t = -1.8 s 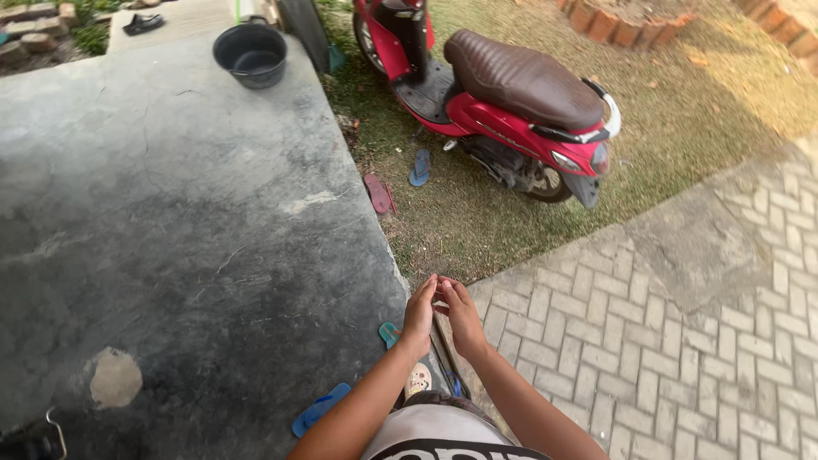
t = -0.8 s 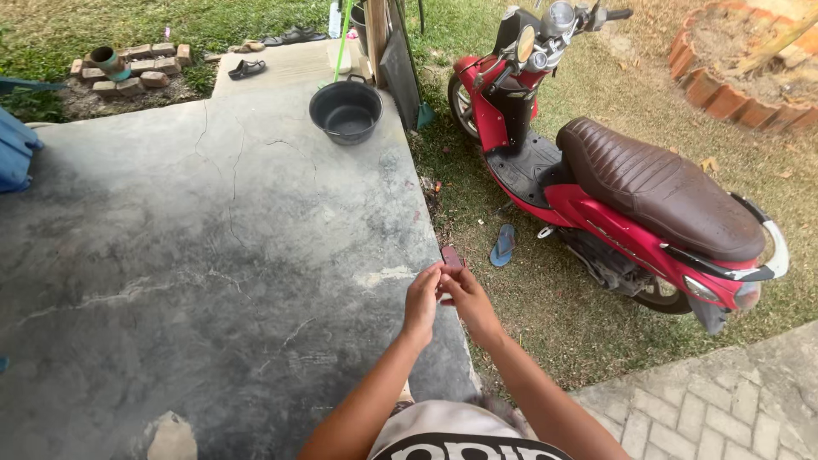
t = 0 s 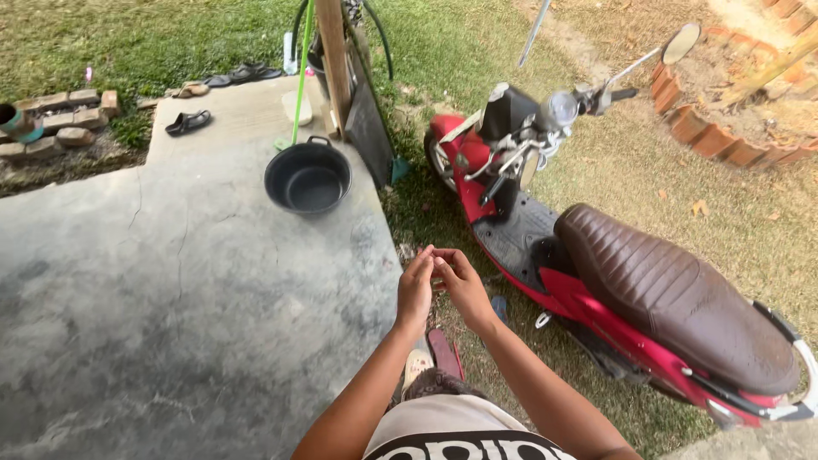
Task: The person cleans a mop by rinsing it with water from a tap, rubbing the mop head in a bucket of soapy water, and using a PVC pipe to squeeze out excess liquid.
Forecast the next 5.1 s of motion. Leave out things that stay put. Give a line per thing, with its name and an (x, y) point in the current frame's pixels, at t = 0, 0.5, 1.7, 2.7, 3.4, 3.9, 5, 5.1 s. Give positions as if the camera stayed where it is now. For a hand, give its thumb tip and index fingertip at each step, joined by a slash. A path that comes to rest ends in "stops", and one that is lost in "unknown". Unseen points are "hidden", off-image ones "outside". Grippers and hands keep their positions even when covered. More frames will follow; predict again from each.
string mop with blue head and long handle: (534, 32) (534, 32) (534, 32) outside outside outside outside outside
left hand: (426, 260)/(431, 249) (476, 123)/(482, 119) outside outside outside (490, 56)/(491, 58) (393, 136)/(394, 123) (388, 132)/(389, 119)
right hand: (438, 259)/(431, 255) (493, 120)/(488, 117) outside outside outside outside (385, 94)/(386, 107) (379, 87)/(381, 101)

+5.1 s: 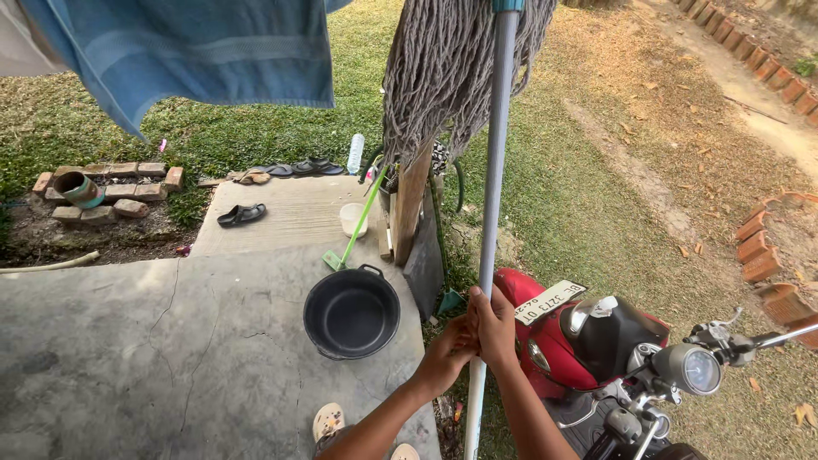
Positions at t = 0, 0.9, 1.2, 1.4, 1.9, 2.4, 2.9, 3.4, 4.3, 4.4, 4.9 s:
string mop with blue head and long handle: (497, 141) outside outside outside outside outside outside outside outside outside outside
left hand: (476, 346)/(479, 323) (372, 148)/(387, 159) (375, 112)/(387, 130) (376, 86)/(387, 103) (328, 75)/(345, 92) (248, 64)/(269, 82) (170, 40)/(192, 53) (216, 87)/(234, 94) (311, 107)/(327, 109) (310, 104)/(326, 107) (311, 72)/(326, 78)
right hand: (476, 289)/(475, 305) (385, 98)/(379, 102) (392, 58)/(379, 74) (388, 29)/(376, 46) (313, 8)/(312, 31) outside/(221, 11) outside (181, 27)/(188, 43) (317, 68)/(314, 80) (315, 62)/(313, 74) (316, 31)/(316, 44)

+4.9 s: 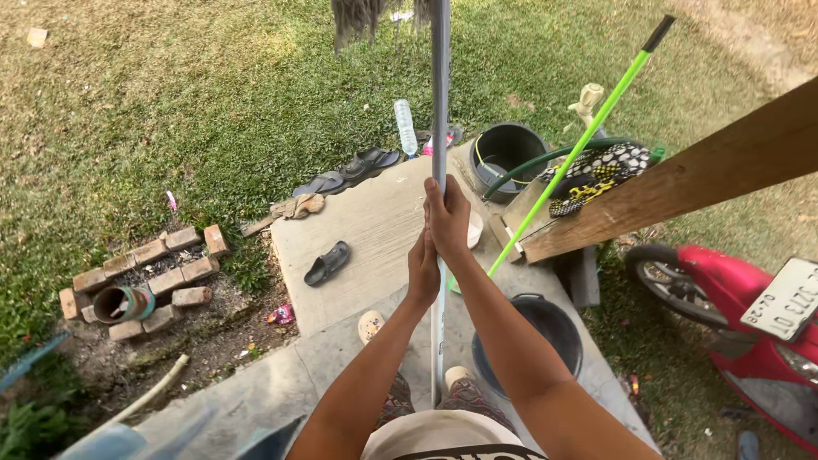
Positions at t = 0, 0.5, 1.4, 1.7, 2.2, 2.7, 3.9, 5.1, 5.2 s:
string mop with blue head and long handle: (440, 121) (419, 64) (479, 44) (493, 41) (505, 40) (508, 44) (516, 64) outside outside
black bucket with yellow handle: (507, 160) (507, 160) (507, 160) (507, 160) (507, 160) (507, 160) (512, 157) (563, 54) (564, 53)
left hand: (427, 234)/(442, 222) (390, 152)/(407, 158) (405, 133)/(405, 150) (415, 80)/(429, 95) (461, 58)/(466, 73) (462, 61)/(463, 78) (480, 87)/(468, 96) (500, 24)/(492, 35) (503, 22)/(494, 32)
right hand: (429, 179)/(432, 197) (400, 93)/(398, 111) (437, 82)/(433, 91) (450, 91)/(432, 96) (456, 70)/(446, 81) (464, 76)/(449, 87) (475, 151)/(478, 147) (579, 75)/(571, 74) (580, 75)/(573, 72)

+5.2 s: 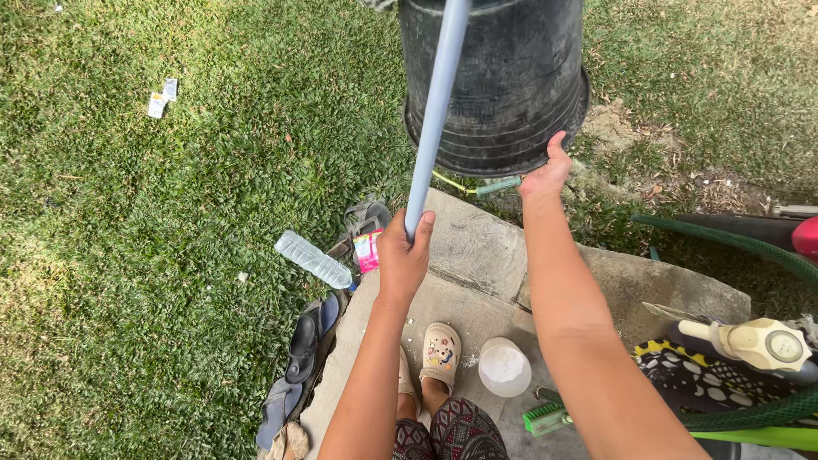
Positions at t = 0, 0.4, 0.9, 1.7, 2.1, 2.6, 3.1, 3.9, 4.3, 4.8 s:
string mop with blue head and long handle: (435, 109) (471, 129) (466, 194) (527, 203) (555, 215) (573, 226) (575, 223) (566, 227) (565, 222) (560, 210)
black bucket with yellow handle: (496, 79) (484, 170) (531, 231) (529, 254) stops
cream plastic tap knob: (776, 345) (776, 345) (776, 345) (776, 345) (782, 294) (778, 321) (787, 321) (809, 323) (810, 326) outside
left hand: (430, 212)/(422, 226) (445, 239)/(434, 256) (449, 275)/(437, 295) (492, 297)/(479, 315) (513, 310)/(494, 329) (538, 308)/(515, 329) (536, 309)/(514, 331) (532, 311)/(513, 332) (532, 308)/(514, 329) (525, 302)/(508, 321)
right hand: (564, 129)/(542, 120) (545, 187)/(533, 180) (503, 282)/(504, 267) (544, 296)/(553, 290) (796, 291)/(812, 271) (793, 269)/(748, 300) (802, 270)/(754, 296) (815, 270)/(763, 294) (811, 272)/(758, 295) (792, 307)/(798, 290)

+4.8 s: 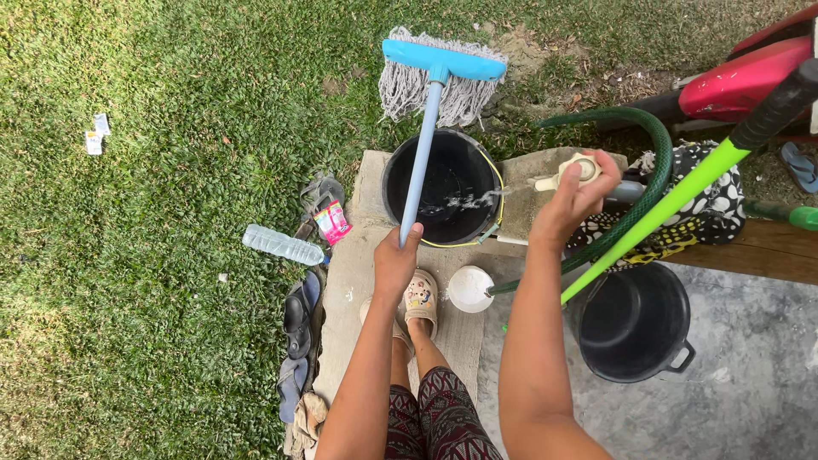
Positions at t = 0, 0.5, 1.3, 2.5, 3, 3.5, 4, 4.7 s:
string mop with blue head and long handle: (424, 143) (383, 144) (329, 116) (348, 131) (388, 146) (419, 193) (429, 238) (357, 284)
black bucket with yellow handle: (442, 188) (442, 188) (411, 137) (418, 149) (437, 183) (432, 205) stops
cream plastic tap knob: (583, 170) (570, 160) (570, 160) (570, 160) (570, 160) (570, 160) (563, 187) (578, 204)
left hand: (419, 225)/(415, 245) (381, 220)/(380, 240) (339, 203)/(342, 225) (353, 209)/(354, 231) (378, 220)/(380, 240) (407, 269)/(404, 293) (415, 299)/(403, 317) (394, 284)/(383, 270)
right hand: (582, 164)/(590, 151) (418, 259)/(435, 224) (445, 140)/(447, 140) (409, 192)/(417, 184) (436, 242)/(431, 232) (554, 214)/(591, 205) (577, 152)/(560, 178) (383, 331)/(379, 288)

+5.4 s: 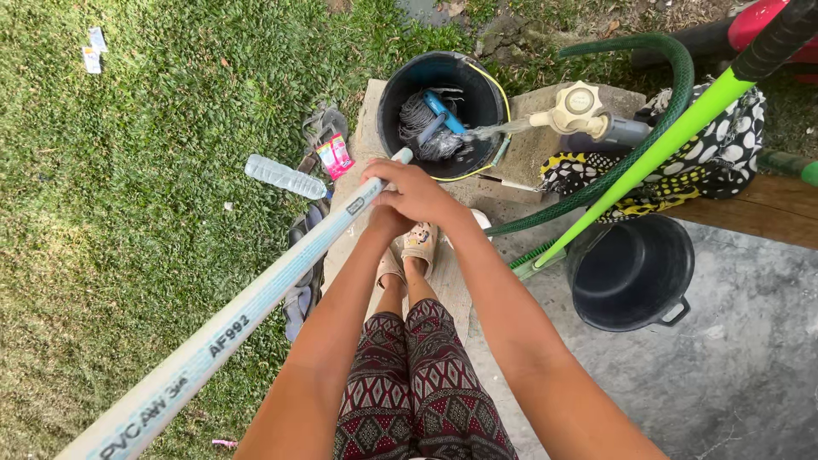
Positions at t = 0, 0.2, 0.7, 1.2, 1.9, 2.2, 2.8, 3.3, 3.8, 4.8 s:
string mop with blue head and long handle: (390, 166) (384, 175) (379, 159) (389, 166) (368, 203) (366, 206) (363, 205) (361, 203) (363, 203) (377, 193)
left hand: (414, 192)/(408, 155) (399, 198)/(378, 156) (386, 167)/(378, 149) (392, 178)/(382, 166) (387, 188)/(385, 179) (385, 190)/(383, 184) (381, 188)/(382, 184) (382, 185)/(382, 181) (381, 186)/(380, 177) (393, 191)/(381, 178)
right hand: (376, 203)/(364, 180) (377, 203)/(363, 179) (459, 186)/(457, 175) (470, 211)/(468, 204) (474, 244)/(478, 233) (464, 242)/(472, 223) (465, 244)/(469, 235) (462, 237)/(464, 232) (469, 233)/(471, 230) (461, 161)/(460, 159)

